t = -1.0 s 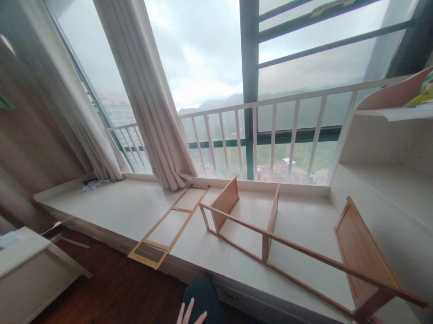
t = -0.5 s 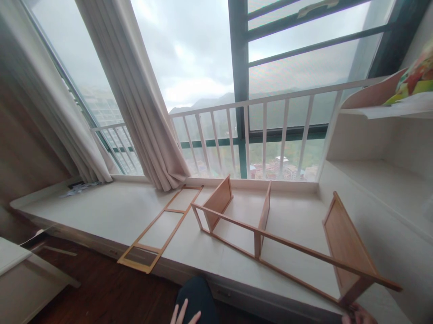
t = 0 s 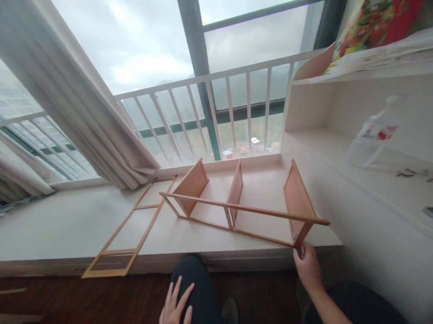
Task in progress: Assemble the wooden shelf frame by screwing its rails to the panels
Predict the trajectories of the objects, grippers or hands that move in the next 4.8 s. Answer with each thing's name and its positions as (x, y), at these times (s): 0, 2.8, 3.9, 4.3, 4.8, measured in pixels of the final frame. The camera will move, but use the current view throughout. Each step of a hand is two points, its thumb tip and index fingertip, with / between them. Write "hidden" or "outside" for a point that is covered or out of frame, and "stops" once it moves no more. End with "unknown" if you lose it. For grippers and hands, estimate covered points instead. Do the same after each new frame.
left hand: (185, 304)/(192, 286) (287, 251)/(297, 258) (288, 246)/(300, 251) stops
right hand: (296, 249)/(299, 249) (294, 273)/(295, 282) (297, 259)/(296, 270) (300, 261)/(300, 273) (299, 259)/(293, 262)

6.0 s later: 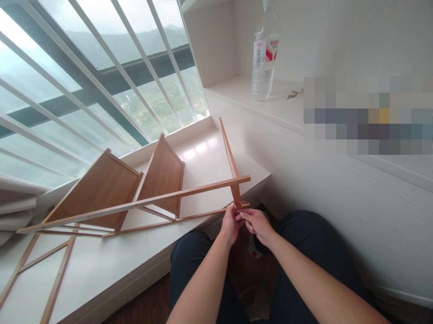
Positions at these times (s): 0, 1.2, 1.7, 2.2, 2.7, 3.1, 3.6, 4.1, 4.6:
left hand: (235, 203)/(244, 203) (235, 204)/(245, 204) (234, 204)/(245, 205) (235, 204)/(245, 204) (235, 204)/(245, 205) (235, 204)/(246, 204) (234, 202)/(247, 211) (240, 219)/(243, 222) (262, 238)/(259, 232)
right hand: (239, 213)/(237, 213) (239, 214)/(237, 216) (241, 211)/(237, 215) (242, 210)/(241, 219) (242, 211)/(241, 218) (242, 212)/(241, 219) (241, 213)/(239, 217) (250, 220)/(244, 218) (251, 219)/(255, 220)

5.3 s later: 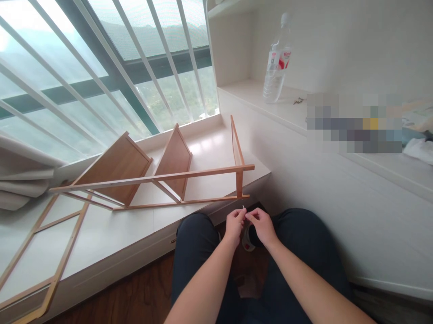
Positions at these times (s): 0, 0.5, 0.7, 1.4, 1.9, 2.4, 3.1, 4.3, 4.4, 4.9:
left hand: (247, 208)/(246, 214) (247, 205)/(246, 210) (246, 203)/(246, 208) stops

